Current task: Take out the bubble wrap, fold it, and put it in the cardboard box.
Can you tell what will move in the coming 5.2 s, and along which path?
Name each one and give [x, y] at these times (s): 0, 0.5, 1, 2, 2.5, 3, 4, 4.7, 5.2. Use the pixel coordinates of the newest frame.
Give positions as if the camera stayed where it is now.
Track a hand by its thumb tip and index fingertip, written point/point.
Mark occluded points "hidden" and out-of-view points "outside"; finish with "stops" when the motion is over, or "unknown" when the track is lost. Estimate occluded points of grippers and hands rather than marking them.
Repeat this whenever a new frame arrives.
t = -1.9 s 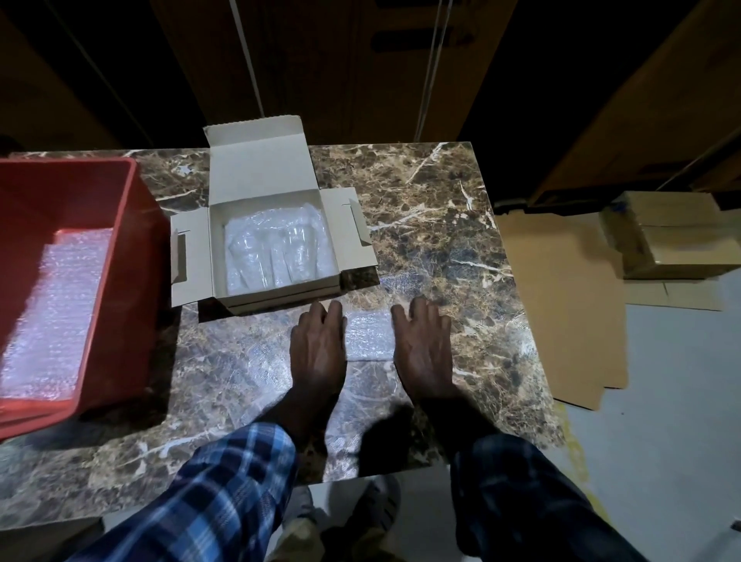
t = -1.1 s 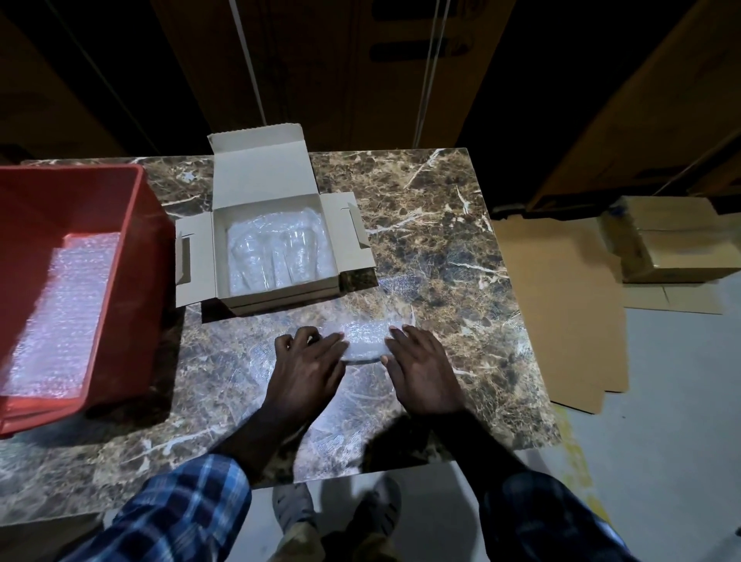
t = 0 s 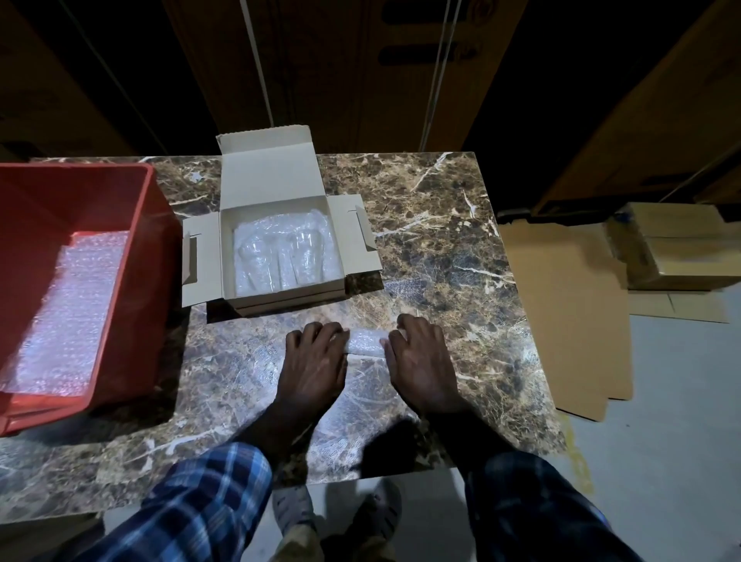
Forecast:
bubble wrap sheet: [367, 343] [361, 325] [289, 246] [280, 289] [284, 288] [289, 293] stops
left hand: [343, 357]/[345, 336] [326, 332]/[327, 330] [272, 266]/[263, 240] [253, 288]/[259, 289] [264, 283]/[279, 274] [264, 290]/[273, 284] [260, 292]/[267, 288] [270, 284]/[264, 263] [266, 290]/[260, 229]
right hand: [388, 343]/[397, 340] [402, 326]/[387, 315] [296, 206]/[296, 195] [308, 280]/[296, 279] [300, 281]/[298, 276] [316, 283]/[306, 280] [320, 281]/[307, 284] [316, 280]/[300, 238] [316, 285]/[302, 232]

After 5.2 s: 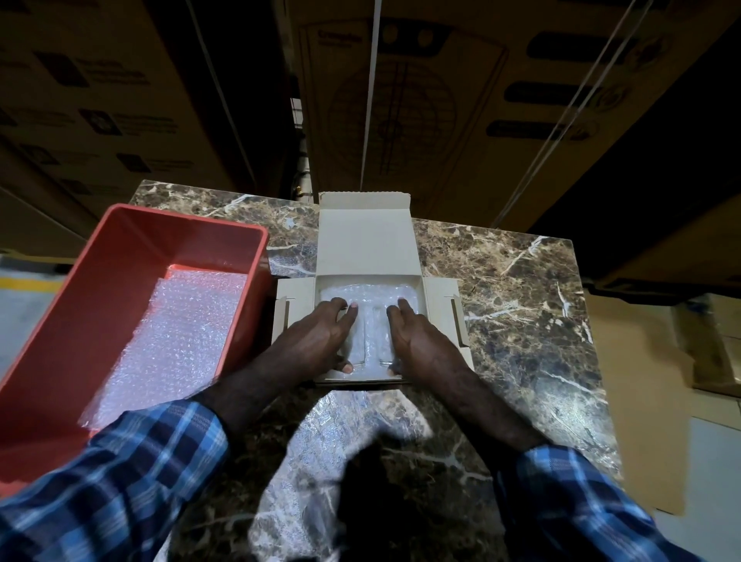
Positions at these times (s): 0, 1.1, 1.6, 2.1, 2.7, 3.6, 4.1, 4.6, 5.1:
bubble wrap sheet: [174, 343] [174, 343] [187, 347] [162, 361] [158, 295] [460, 476] [421, 509] [419, 498] [413, 492]
left hand: [347, 366]/[352, 301] [146, 418]/[168, 374] [131, 414]/[134, 396] [123, 375]/[131, 366] [80, 277]/[96, 275] [397, 514]/[415, 512] [386, 520]/[372, 547] [378, 458]/[370, 474] [371, 452]/[362, 462]
right hand: [397, 368]/[393, 310] [180, 400]/[180, 399] [185, 413]/[184, 386] [168, 352]/[168, 325] [222, 286]/[194, 274] outside/[495, 532] [476, 546]/outside [471, 481]/[477, 492] [459, 463]/[465, 457]

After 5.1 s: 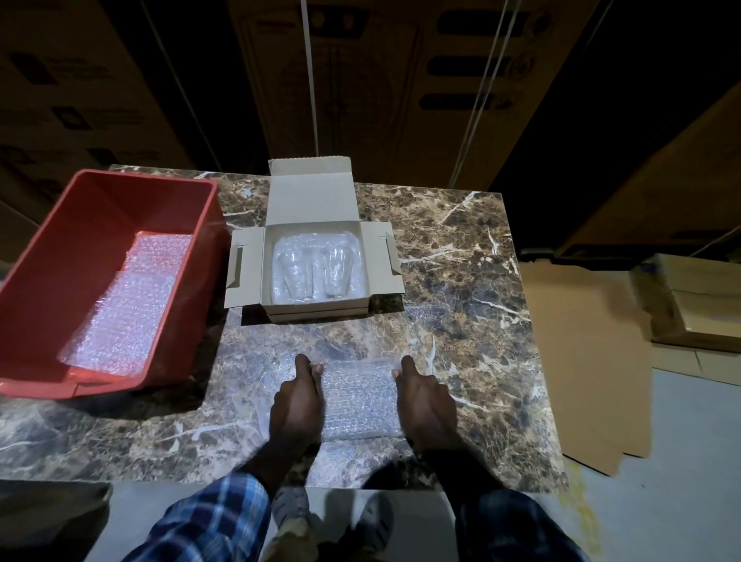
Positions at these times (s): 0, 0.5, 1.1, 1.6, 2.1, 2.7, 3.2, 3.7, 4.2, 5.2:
bubble wrap sheet: [359, 400] [361, 399] [359, 403] [358, 399] [325, 320] [302, 256] [311, 261] [309, 268] stops
left hand: [319, 365]/[311, 375] [341, 403]/[341, 371] [329, 405]/[317, 364] [342, 397]/[329, 350] [299, 324]/[277, 295] [265, 248]/[265, 222] [271, 274]/[283, 244] [278, 298]/[292, 247] [274, 285]/[286, 235] [285, 283]/[291, 230]
right hand: [396, 369]/[403, 367] [380, 388]/[386, 364] [389, 396]/[408, 368] [387, 389]/[384, 368] [371, 321]/[367, 291] [349, 249]/[350, 220] [344, 271]/[336, 231] [339, 289]/[315, 237] [347, 286]/[316, 238] [334, 281]/[319, 236]

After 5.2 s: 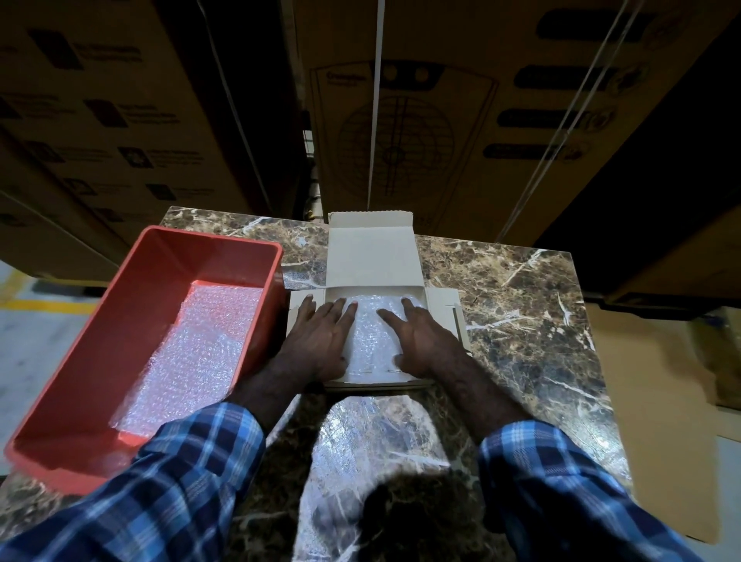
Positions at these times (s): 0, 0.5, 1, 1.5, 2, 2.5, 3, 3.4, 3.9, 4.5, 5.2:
bubble wrap sheet: [191, 357] [191, 357] [194, 356] [198, 355] [189, 367] [171, 318] [399, 386] [435, 485] [434, 491] [425, 467] [429, 489]
left hand: [344, 353]/[353, 295] [183, 355]/[194, 327] [134, 419]/[153, 404] [150, 416]/[154, 414] [156, 400]/[167, 365] [128, 298]/[143, 277] [346, 414]/[346, 402] [396, 485]/[391, 476] [373, 466]/[389, 480] [321, 468]/[319, 489] [326, 443]/[316, 461]
right hand: [396, 353]/[381, 303] [268, 339]/[267, 329] [179, 434]/[177, 402] [188, 421]/[190, 393] [168, 369]/[181, 362] [194, 331]/[195, 282] [467, 399]/[455, 391] [472, 514]/[489, 461] [436, 507]/[438, 513] [576, 429]/[576, 409] [444, 501]/[454, 450]

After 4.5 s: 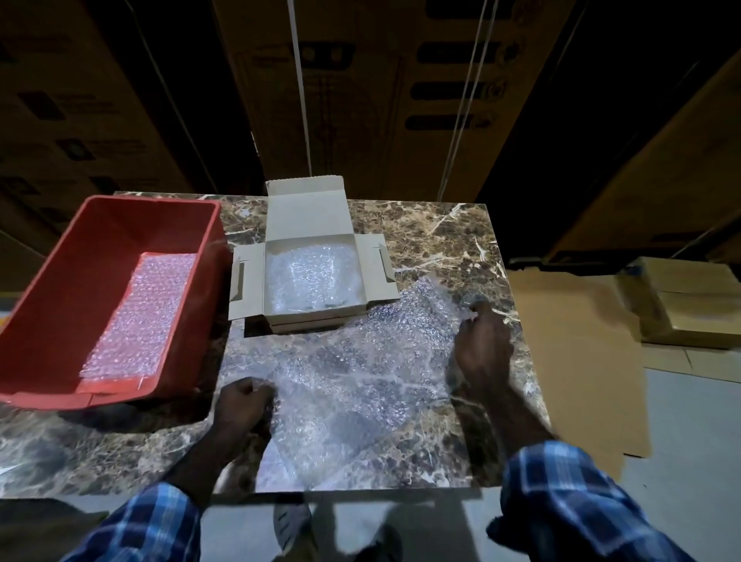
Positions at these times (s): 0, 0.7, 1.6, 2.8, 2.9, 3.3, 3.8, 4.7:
bubble wrap sheet: [361, 377] [369, 399] [399, 377] [432, 372] [435, 370] [436, 366] [360, 381] [312, 265]
left hand: [272, 393]/[269, 406] [275, 372]/[266, 386] [337, 369]/[337, 358] [408, 412]/[405, 364] [403, 413]/[402, 362] [384, 391]/[387, 359] [332, 362]/[333, 366] [270, 254]/[254, 243]
right hand: [475, 322]/[476, 309] [379, 402]/[387, 365] [381, 383]/[377, 392] [433, 394]/[454, 373] [439, 391]/[465, 375] [418, 410]/[417, 407] [389, 387]/[416, 370] [349, 257]/[360, 239]

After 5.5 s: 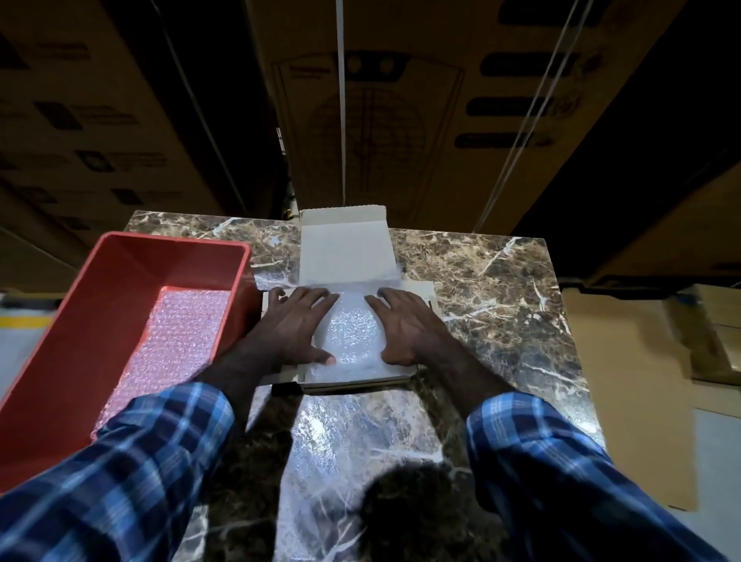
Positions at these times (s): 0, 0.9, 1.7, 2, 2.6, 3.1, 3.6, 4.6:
left hand: [340, 363]/[334, 291] [334, 365]/[321, 299] [315, 383]/[334, 291] [317, 378]/[336, 288] [314, 373]/[336, 287] [309, 376]/[311, 307] [311, 380]/[314, 301] [315, 381]/[304, 339]
right hand: [383, 347]/[369, 288] [384, 357]/[372, 291] [377, 375]/[359, 289] [380, 375]/[360, 291] [385, 374]/[358, 290] [384, 377]/[360, 291] [382, 376]/[357, 292] [367, 364]/[370, 341]

